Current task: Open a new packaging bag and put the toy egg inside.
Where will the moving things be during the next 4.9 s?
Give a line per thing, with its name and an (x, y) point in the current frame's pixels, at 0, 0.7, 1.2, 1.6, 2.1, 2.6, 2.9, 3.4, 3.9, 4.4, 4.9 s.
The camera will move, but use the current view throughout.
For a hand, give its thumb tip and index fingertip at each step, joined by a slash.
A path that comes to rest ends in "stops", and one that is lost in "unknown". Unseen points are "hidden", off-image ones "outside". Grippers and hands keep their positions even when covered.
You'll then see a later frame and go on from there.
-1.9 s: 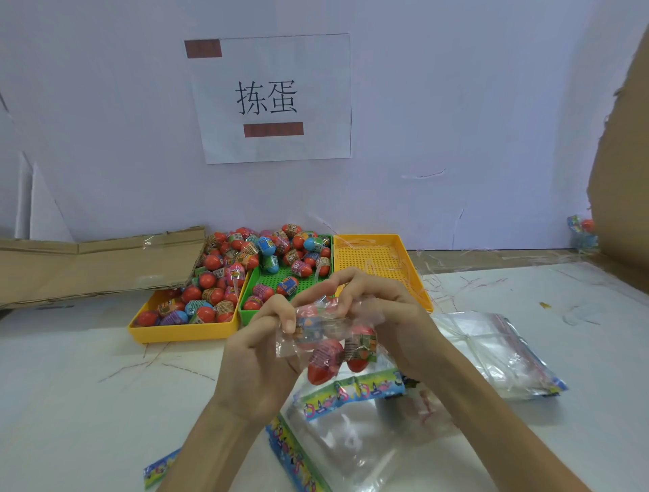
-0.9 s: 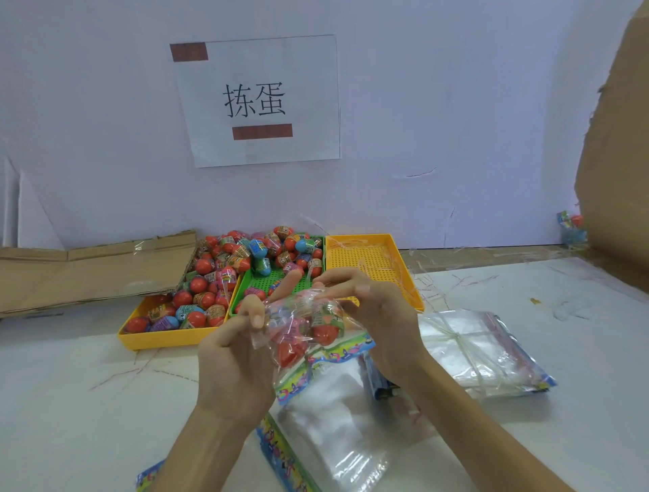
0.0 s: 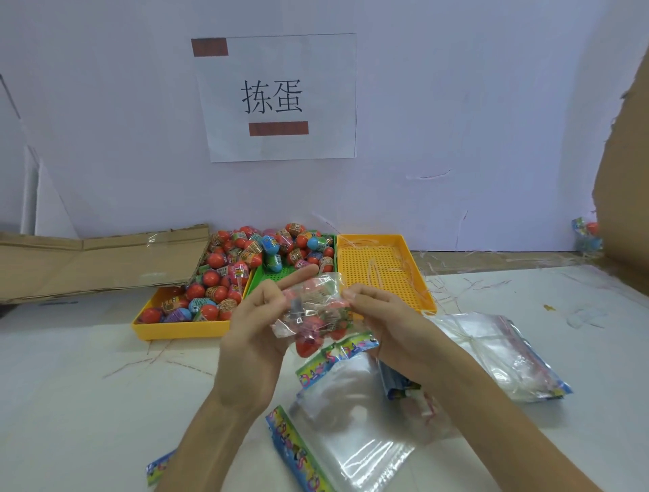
clear bag filled with toy eggs: (319, 320) (327, 318) (325, 319) (326, 315) (325, 314) (326, 312) (326, 312) (323, 301) (323, 301) (336, 306) (324, 321)
left hand: (289, 301)/(279, 321) (320, 318)/(317, 284) (327, 316)/(319, 273) (331, 310)/(320, 266) (322, 310)/(316, 264) (329, 310)/(314, 256) (327, 309)/(315, 259) (297, 297)/(303, 290) (298, 305)/(305, 305) (288, 290)/(310, 279) (309, 302)/(309, 300)
right hand: (341, 294)/(340, 303) (356, 290)/(346, 292) (328, 297)/(326, 324) (341, 287)/(332, 316) (323, 297)/(314, 301) (343, 281)/(318, 286) (345, 284)/(326, 290) (343, 291)/(336, 288) (350, 287)/(348, 294) (356, 281)/(353, 276) (338, 290)/(337, 293)

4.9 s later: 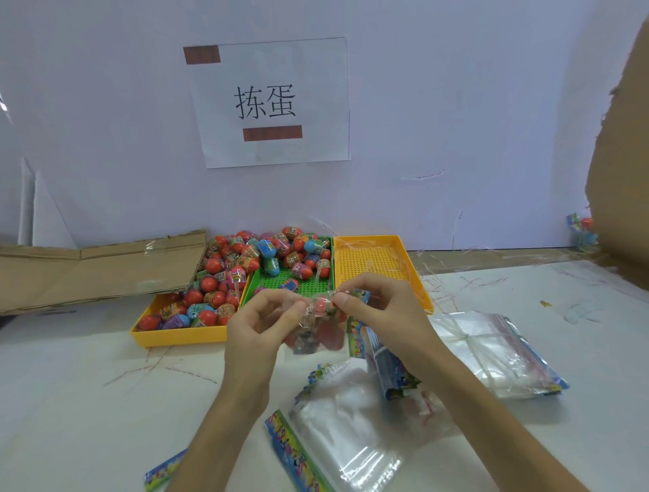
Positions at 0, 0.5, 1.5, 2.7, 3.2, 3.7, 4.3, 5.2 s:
clear bag filled with toy eggs: (320, 324) (321, 321) (330, 342) (330, 343) (328, 289) (328, 314) (327, 326) (321, 335)
left hand: (305, 305)/(305, 303) (296, 305)/(291, 308) (311, 322)/(303, 301) (257, 295)/(258, 292) (324, 313)/(315, 291) (312, 306)/(318, 284) (301, 299)/(316, 307) (295, 298)/(318, 298)
right hand: (334, 292)/(333, 295) (337, 285)/(337, 291) (326, 309)/(328, 320) (327, 309)/(331, 315) (356, 284)/(362, 269) (351, 283)/(350, 281) (343, 289)/(341, 295) (336, 301)/(334, 308)

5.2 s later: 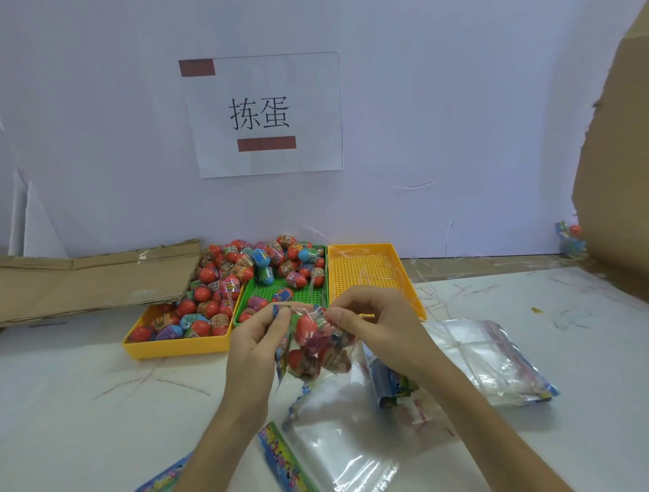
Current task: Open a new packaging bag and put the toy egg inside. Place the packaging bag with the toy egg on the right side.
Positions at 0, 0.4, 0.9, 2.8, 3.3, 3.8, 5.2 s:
clear bag filled with toy eggs: (314, 345) (312, 342) (382, 268) hidden hidden hidden hidden
clear bag with colorful header: (332, 438) (332, 438) (332, 438) hidden hidden hidden (318, 360)
right hand: (329, 310)/(327, 317) (324, 314)/(320, 310) (404, 252)/(397, 250) unknown

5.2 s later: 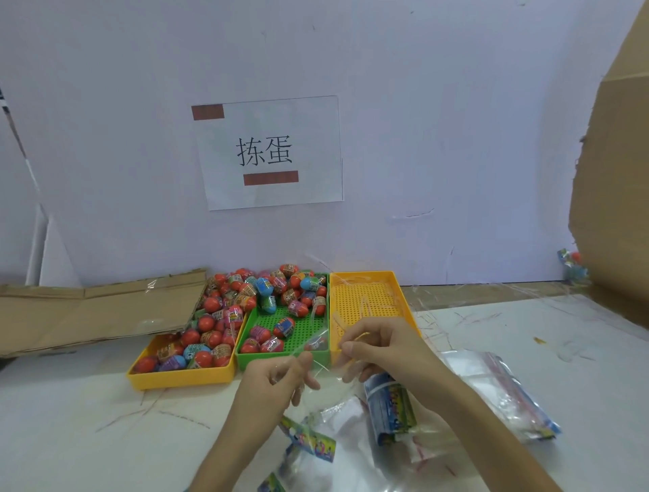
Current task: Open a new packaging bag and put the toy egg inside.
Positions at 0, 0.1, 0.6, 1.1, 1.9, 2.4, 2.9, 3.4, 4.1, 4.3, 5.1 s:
clear bag with colorful header: (314, 396) (315, 390) (323, 388) (309, 359) (302, 368) (304, 367) (309, 373) (314, 382) (319, 406) (313, 397) (308, 412)
red toy egg with blue wrapper: (316, 341) (316, 341) (316, 341) (323, 330) (338, 305) (331, 320) (327, 312) (320, 318) (318, 328) (314, 336) (312, 389)
left hand: (310, 344)/(316, 389) (306, 339)/(316, 385) (308, 355)/(325, 378) (284, 340)/(308, 357) (290, 346)/(308, 354) (304, 360)/(291, 367) (304, 358)/(310, 338) (317, 371)/(324, 342) (321, 367)/(329, 345) (309, 357)/(321, 345) (299, 347)/(318, 342)
right hand: (341, 344)/(340, 348) (341, 343)/(340, 347) (364, 307)/(352, 313) (308, 337)/(315, 339) (339, 315)/(336, 295) (332, 326)/(328, 307) (329, 319)/(328, 295) (323, 325)/(320, 302) (321, 334)/(314, 314) (316, 340)/(310, 322) (304, 394)/(309, 394)

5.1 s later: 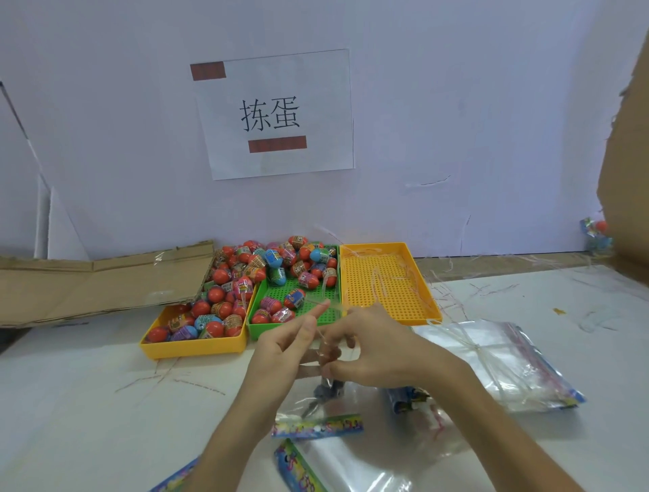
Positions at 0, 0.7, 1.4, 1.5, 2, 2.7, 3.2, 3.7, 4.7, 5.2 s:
clear bag with colorful header: (322, 380) (327, 334) (306, 320) (306, 320) (305, 325) (272, 308) (219, 299) (226, 304) (240, 300) (257, 296)
red toy egg with blue wrapper: (327, 357) (331, 335) (317, 327) (317, 328) (319, 337) (276, 329) (233, 315) (243, 315) (258, 312) (267, 314)
red toy egg with blue wrapper: (294, 299) (294, 299) (294, 299) (294, 299) (294, 299) (294, 299) (294, 299) (282, 297) (346, 256) (338, 258)
left hand: (312, 316)/(331, 311) (315, 328)/(321, 324) (300, 315)/(309, 318) (300, 315)/(309, 316) (306, 321)/(319, 321) (275, 318)/(274, 315) (229, 303)/(232, 296) (236, 303)/(243, 298) (253, 301)/(253, 304) (265, 304)/(261, 300)
right hand: (318, 362)/(323, 363) (330, 338)/(326, 329) (319, 331)/(315, 316) (321, 332)/(316, 317) (320, 334)/(308, 320) (347, 291)/(339, 289) (282, 295)/(291, 272) (285, 315)/(275, 288) (345, 260)/(355, 248) (355, 245)/(344, 244)

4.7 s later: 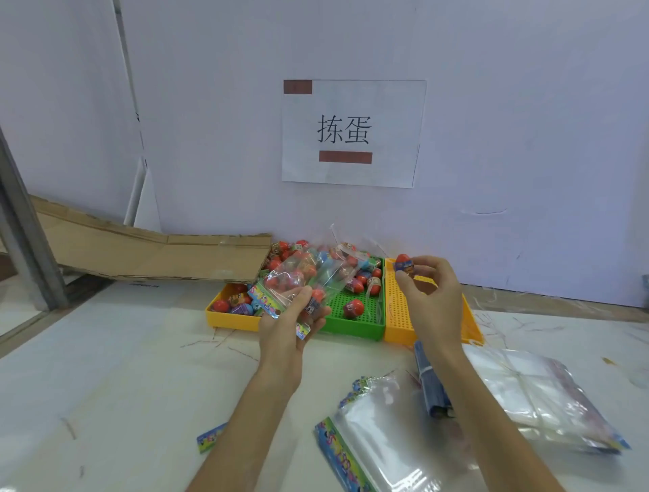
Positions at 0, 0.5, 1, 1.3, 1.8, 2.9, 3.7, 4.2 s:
clear bag with colorful header: (301, 287) (316, 287) (334, 290) (340, 297) (340, 316) (337, 313) (350, 345) (326, 313)
red toy egg with blue wrapper: (314, 301) (323, 304) (343, 310) (348, 314) (344, 338) (344, 323) (361, 354) (324, 323)
red toy egg with blue wrapper: (404, 265) (399, 264) (392, 275) (385, 282) (374, 298) (358, 297) (365, 335) (342, 314)
left hand: (312, 290)/(311, 293) (323, 295)/(319, 291) (341, 303)/(337, 289) (348, 310)/(343, 295) (350, 319)/(350, 313) (328, 299)/(334, 294) (357, 326)/(357, 317) (329, 308)/(327, 305)
right hand: (399, 269)/(411, 260) (414, 256)/(403, 253) (394, 274)/(392, 261) (390, 278)/(386, 272) (377, 289)/(377, 287) (365, 294)/(363, 287) (355, 309)/(352, 307) (333, 318)/(339, 308)

